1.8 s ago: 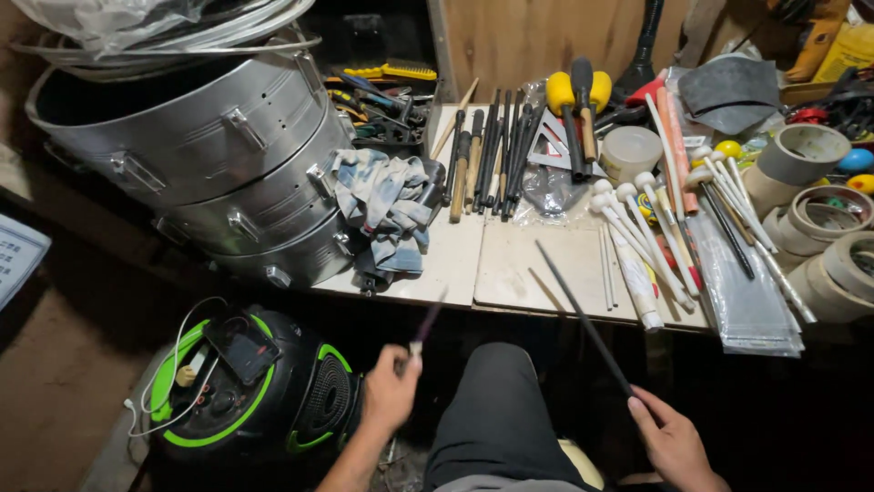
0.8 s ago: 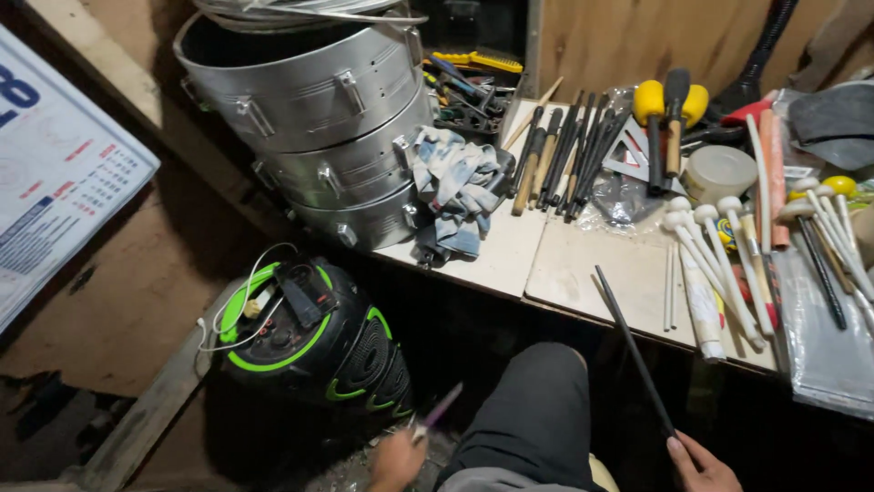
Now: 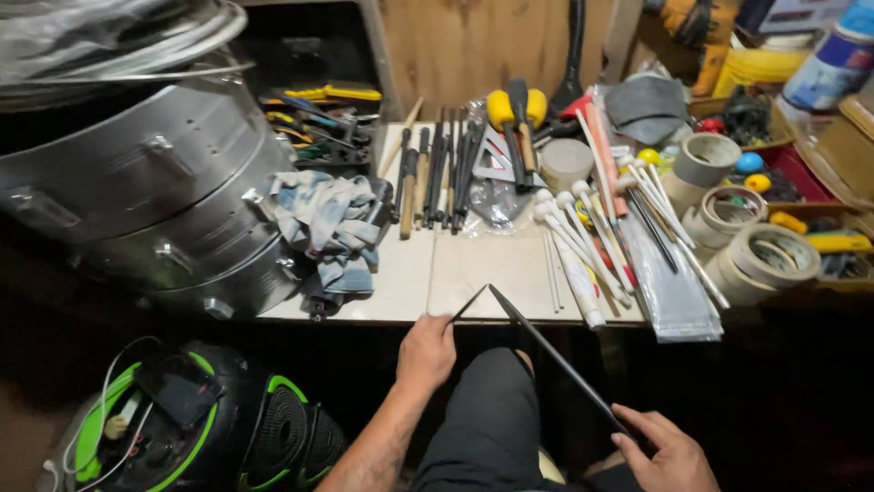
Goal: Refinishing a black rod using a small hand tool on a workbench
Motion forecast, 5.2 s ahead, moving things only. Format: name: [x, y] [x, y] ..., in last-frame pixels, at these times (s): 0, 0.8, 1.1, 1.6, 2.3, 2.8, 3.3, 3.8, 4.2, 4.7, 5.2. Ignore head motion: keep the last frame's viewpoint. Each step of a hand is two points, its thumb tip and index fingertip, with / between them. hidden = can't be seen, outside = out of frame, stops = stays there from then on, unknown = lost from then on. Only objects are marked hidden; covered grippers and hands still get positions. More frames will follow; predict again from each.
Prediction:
long black tapered rod: [561, 364] [563, 357] [559, 358] [556, 356] [552, 350] [545, 346] [543, 344] [542, 347] [540, 346] [530, 345] [536, 352]
small knife with purplish blade: [453, 317] [487, 290] [492, 294] [490, 292] [487, 287] [498, 299] [482, 290] [523, 330] [518, 334] [492, 325] [470, 284]
left hand: [450, 327]/[454, 318] [490, 297]/[494, 284] [493, 302]/[498, 287] [492, 301]/[497, 287] [487, 293]/[491, 279] [497, 304]/[506, 291] [484, 295]/[486, 281] [528, 337]/[528, 333] [514, 340]/[519, 337] [485, 331]/[495, 325] [463, 291]/[473, 273]
right hand: [618, 435]/[616, 405] [627, 431]/[617, 404] [620, 428]/[609, 401] [617, 427]/[603, 398] [620, 428]/[600, 399] [616, 428]/[595, 397] [612, 423]/[590, 395] [605, 429]/[586, 398] [587, 432]/[584, 400] [596, 431]/[581, 398] [588, 420]/[587, 393]

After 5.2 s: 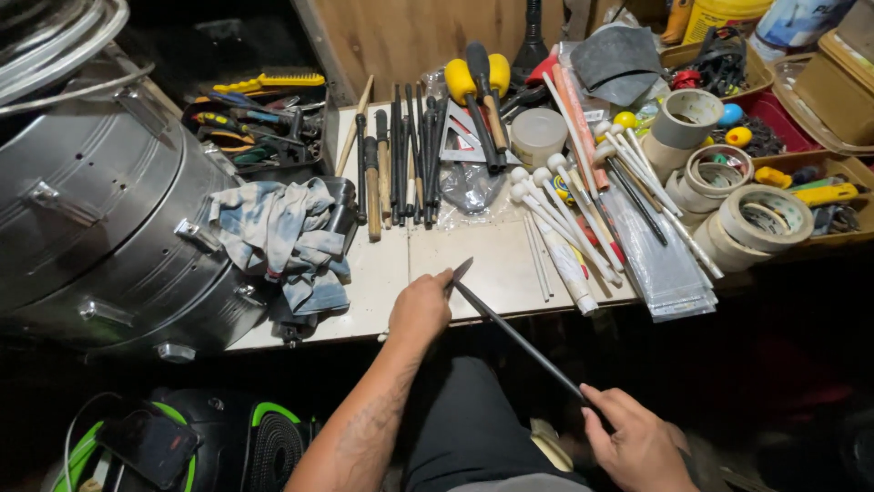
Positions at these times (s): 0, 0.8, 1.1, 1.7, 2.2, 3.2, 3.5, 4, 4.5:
long black tapered rod: [527, 347] [523, 340] [521, 339] [522, 338] [518, 333] [513, 333] [520, 332] [519, 328] [521, 324]
small knife with purplish blade: [449, 283] [508, 326] [502, 326] [485, 317] [472, 300] [490, 316] [505, 342] [496, 319] [512, 343]
left hand: [442, 292]/[451, 270] [501, 339]/[512, 316] [494, 346]/[512, 316] [477, 340]/[496, 307] [472, 310]/[478, 287] [479, 338]/[492, 310] [494, 362]/[514, 332] [487, 340]/[497, 311] [507, 354]/[514, 328]
right hand: [587, 412]/[584, 385] [580, 401]/[577, 383] [577, 398]/[574, 380] [574, 395]/[573, 378] [573, 390]/[571, 380] [567, 383]/[552, 398] [567, 381]/[558, 384] [570, 384]/[557, 398] [571, 380]/[567, 363]

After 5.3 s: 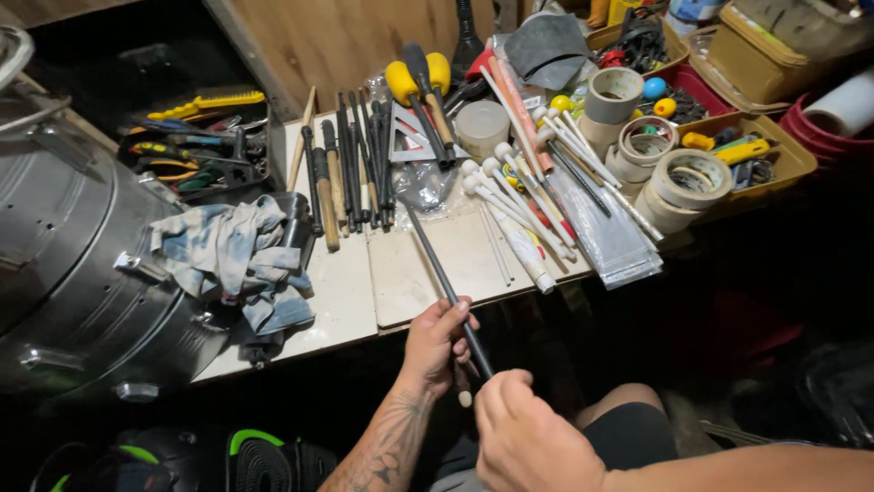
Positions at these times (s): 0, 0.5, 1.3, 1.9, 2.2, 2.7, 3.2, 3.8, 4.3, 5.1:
long black tapered rod: [453, 298] [452, 292] [522, 331] [520, 339] [522, 339] [522, 335] [516, 331] [517, 334] [518, 331] [509, 327]
small knife with purplish blade: [456, 364] [458, 365] [337, 252] [429, 292] [436, 290] [382, 293] [360, 427] [422, 293] [428, 287] [437, 293]
left hand: [467, 305]/[467, 304] [468, 307]/[471, 306] [363, 238]/[359, 236] [430, 298]/[431, 278] [436, 296]/[440, 280] [380, 307]/[383, 288] [360, 445]/[362, 431] [425, 300]/[426, 287] [429, 293]/[432, 277] [440, 295]/[439, 279]
right hand: [481, 434]/[496, 392] [476, 423]/[491, 390] [593, 419]/[579, 373] [592, 408]/[578, 373] [593, 406]/[580, 370] [594, 402]/[581, 368] [588, 394]/[573, 361] [592, 396]/[576, 362] [596, 394]/[578, 363] [580, 385]/[562, 358]

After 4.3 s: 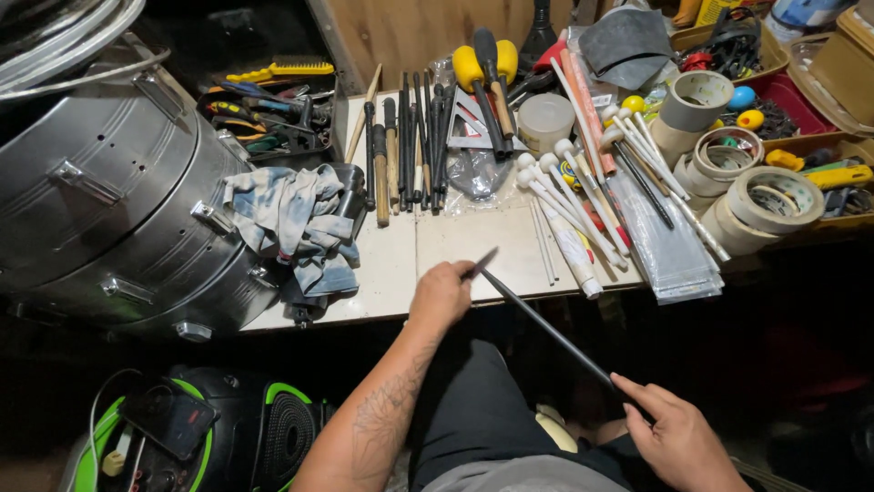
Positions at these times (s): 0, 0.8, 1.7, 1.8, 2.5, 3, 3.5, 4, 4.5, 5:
long black tapered rod: [554, 333] [547, 328] [545, 327] [544, 325] [541, 322] [551, 331] [550, 331] [546, 326] [542, 321] [538, 322]
small knife with purplish blade: [470, 276] [478, 283] [504, 299] [533, 320] [507, 302] [460, 276] [459, 280] [474, 281] [492, 285] [516, 304]
left hand: [470, 282]/[475, 266] [481, 286]/[482, 270] [499, 319]/[519, 282] [527, 337]/[539, 309] [500, 324]/[519, 289] [462, 283]/[462, 259] [457, 287]/[462, 271] [473, 285]/[477, 270] [488, 296]/[499, 276] [512, 315]/[518, 296]
right hand: [629, 410]/[614, 376] [614, 398]/[598, 367] [605, 388]/[601, 371] [603, 388]/[598, 370] [595, 383]/[591, 366] [603, 396]/[602, 368] [613, 393]/[604, 381] [617, 389]/[606, 379] [608, 379]/[596, 376] [602, 379]/[585, 378]

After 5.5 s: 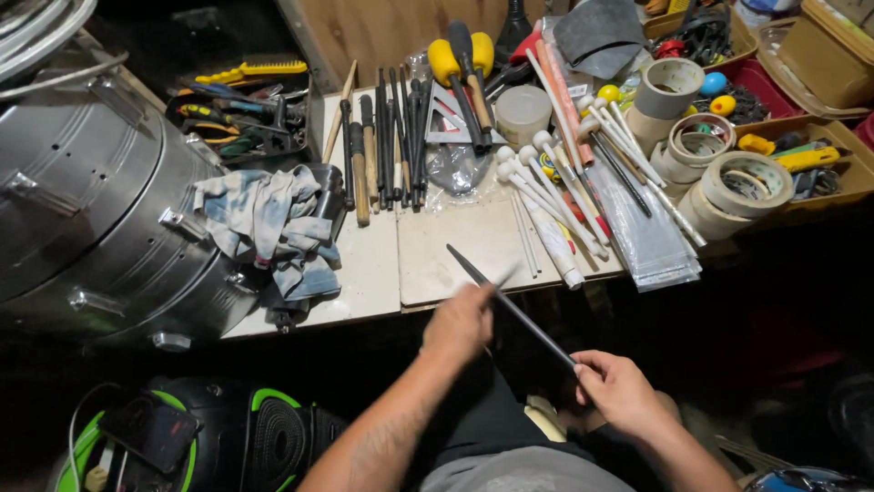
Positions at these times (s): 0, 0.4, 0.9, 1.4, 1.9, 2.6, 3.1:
long black tapered rod: [519, 313] [516, 315] [523, 317] [534, 327] [519, 301] [518, 306] [511, 300]
small knife with purplish blade: [488, 295] [489, 298] [458, 279] [460, 266] [463, 343] [372, 279] [361, 290]
left hand: [487, 311]/[495, 286] [486, 316]/[493, 289] [460, 284]/[464, 266] [460, 270]/[466, 261] [470, 349]/[471, 319] [389, 301]/[373, 279] [408, 253]/[403, 241]
right hand: [577, 366]/[561, 368] [571, 367]/[558, 370] [569, 386]/[567, 370] [586, 389]/[576, 374] [570, 366]/[567, 346] [570, 365]/[573, 342] [555, 366]/[557, 346]

